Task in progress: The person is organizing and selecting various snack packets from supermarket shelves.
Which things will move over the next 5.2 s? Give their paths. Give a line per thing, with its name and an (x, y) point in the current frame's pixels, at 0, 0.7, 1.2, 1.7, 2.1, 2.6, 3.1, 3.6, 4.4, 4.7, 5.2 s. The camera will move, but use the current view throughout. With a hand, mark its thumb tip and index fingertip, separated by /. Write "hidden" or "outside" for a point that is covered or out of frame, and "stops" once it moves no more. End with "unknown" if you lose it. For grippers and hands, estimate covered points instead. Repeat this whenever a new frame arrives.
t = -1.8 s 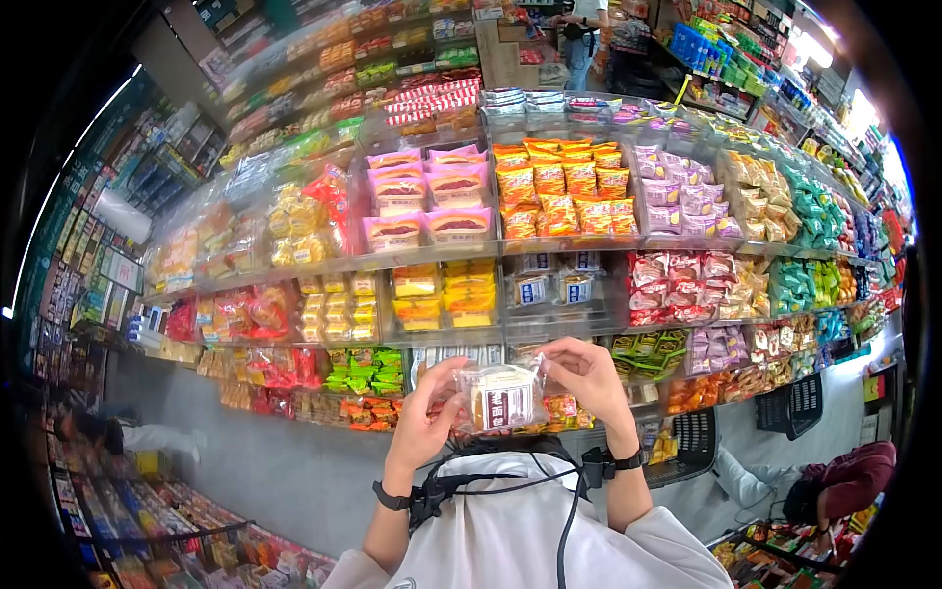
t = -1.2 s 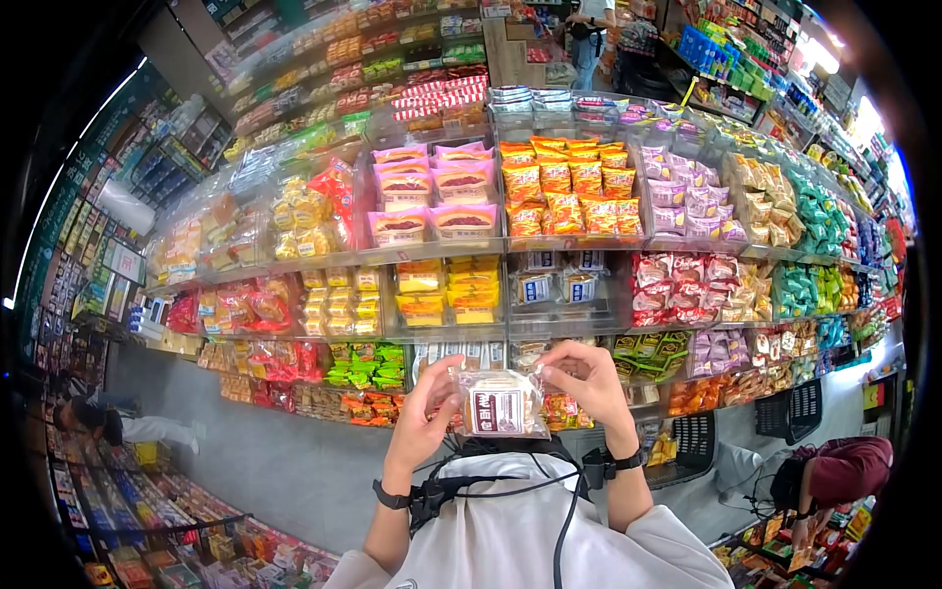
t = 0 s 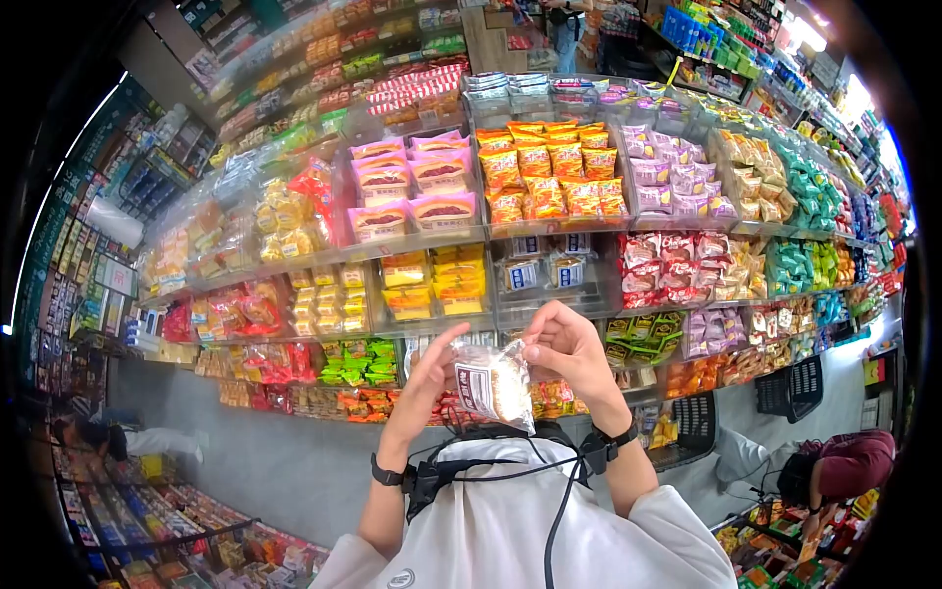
clear bread packet with brown and white label: (490, 386) (467, 358) (463, 360) (472, 353) (481, 355) (486, 367) (537, 375) (560, 364) stops
left hand: (445, 363)/(463, 327) (463, 366)/(436, 317) (460, 368)/(432, 319) (472, 363)/(446, 322) (476, 370)/(444, 339) (487, 382)/(463, 349) (531, 384)/(518, 344) (540, 374)/(535, 352) (480, 404)/(477, 393) (471, 390)/(466, 388) (432, 376)/(428, 373)
right hand: (525, 353)/(529, 331) (500, 384)/(511, 346) (507, 368)/(509, 345) (515, 364)/(521, 353) (530, 347)/(534, 344) (534, 372)/(534, 356) (579, 380)/(576, 371) (590, 368)/(588, 367) (543, 368)/(541, 364) (576, 361)/(566, 360) (609, 377)/(599, 377)

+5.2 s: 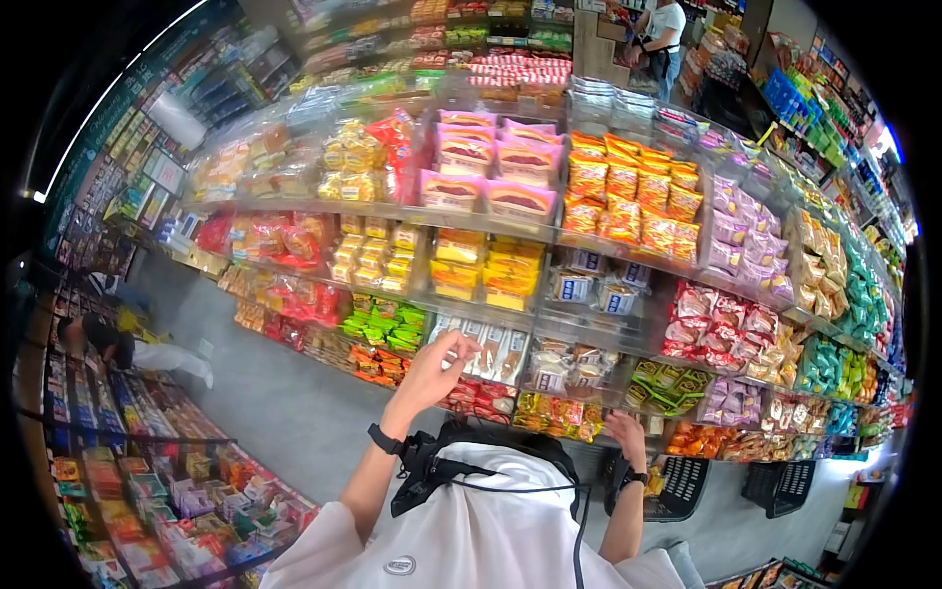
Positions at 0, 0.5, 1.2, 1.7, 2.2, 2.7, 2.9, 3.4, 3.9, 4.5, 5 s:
left hand: (459, 362)/(457, 358) (369, 329)/(361, 325) (364, 331)/(356, 328) (378, 338)/(369, 334) (392, 317)/(380, 315) (400, 339)/(393, 336) (393, 355)/(390, 354) (381, 354)/(382, 353) (379, 278)/(381, 275) (404, 258)/(406, 243) (403, 255)/(405, 233)
right hand: (623, 415)/(614, 411) (568, 462)/(563, 459) (528, 491)/(522, 485) (518, 491)/(512, 491) (528, 486)/(521, 485) (525, 493)/(520, 489) (523, 494)/(518, 490) (518, 489)/(515, 485) (519, 486)/(514, 482) (522, 495)/(517, 492) (527, 490)/(520, 485)

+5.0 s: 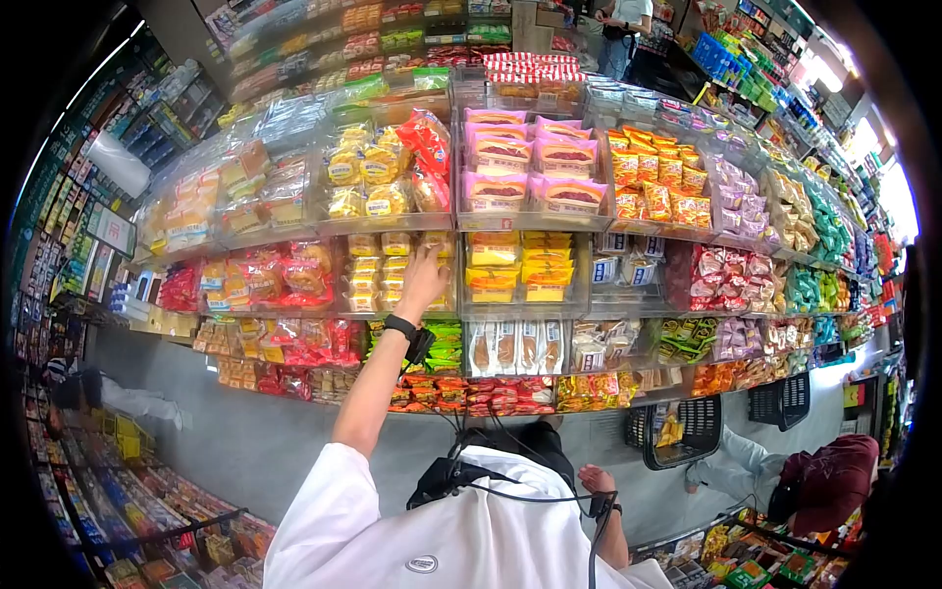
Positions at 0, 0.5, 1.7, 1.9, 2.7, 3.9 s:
pink sandwich cake packet: (568, 196) (568, 196) (559, 192) (553, 201) (480, 390) (473, 403)
left hand: (444, 268)/(439, 245) (432, 317)/(428, 312) (375, 418)/(372, 419) (376, 407)/(373, 405) (462, 382)/(463, 373) (415, 364)/(462, 365)
right hand: (594, 467)/(585, 465) (612, 443)/(605, 442) (574, 201)/(573, 192) (572, 211)/(577, 205) (493, 392)/(493, 371) (516, 389)/(505, 384)

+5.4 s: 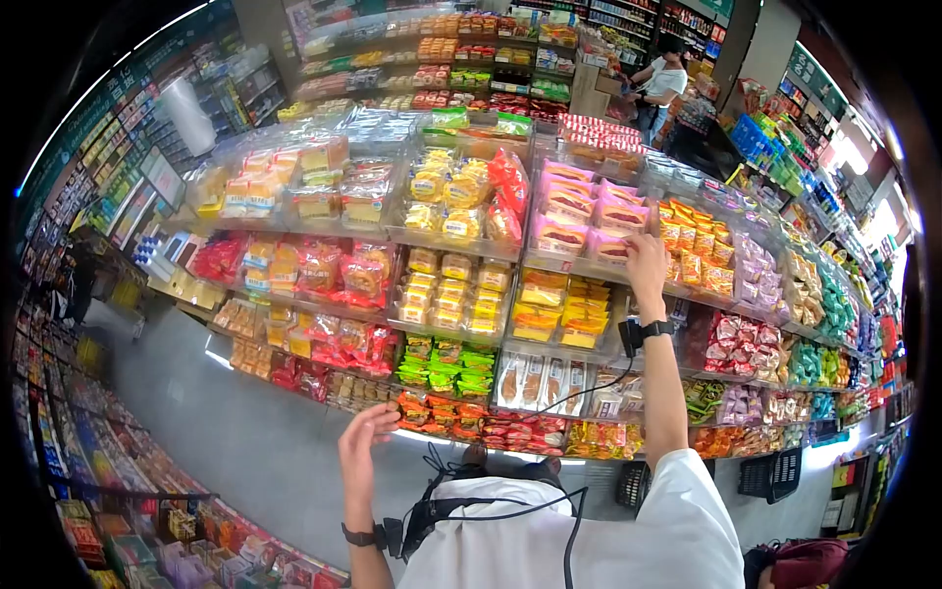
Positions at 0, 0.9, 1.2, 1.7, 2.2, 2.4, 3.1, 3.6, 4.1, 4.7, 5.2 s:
left hand: (368, 417)/(384, 405) (428, 455)/(430, 457) (443, 456)/(448, 459) (485, 481)/(490, 481) (457, 497)/(459, 497) (500, 491)/(502, 492) (549, 456)/(553, 457) (550, 475)/(553, 475) (574, 501)/(574, 497) (648, 435)/(648, 436) (679, 422)/(682, 421)
right hand: (632, 249)/(628, 238) (565, 573)/(558, 569) (532, 585)/(526, 584) outside outside outside (651, 546)/(644, 543) (718, 432)/(713, 430) (702, 414)/(697, 410) (752, 410)/(751, 404) (753, 403)/(754, 399)

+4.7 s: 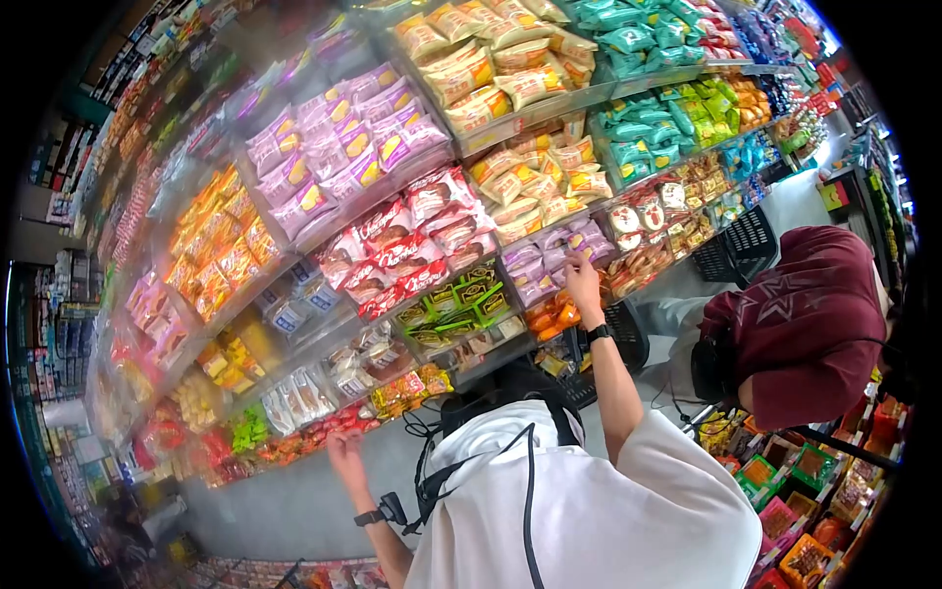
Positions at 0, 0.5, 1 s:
right hand: (568, 263)/(566, 252) (576, 244)/(579, 232) (579, 241)/(594, 228)

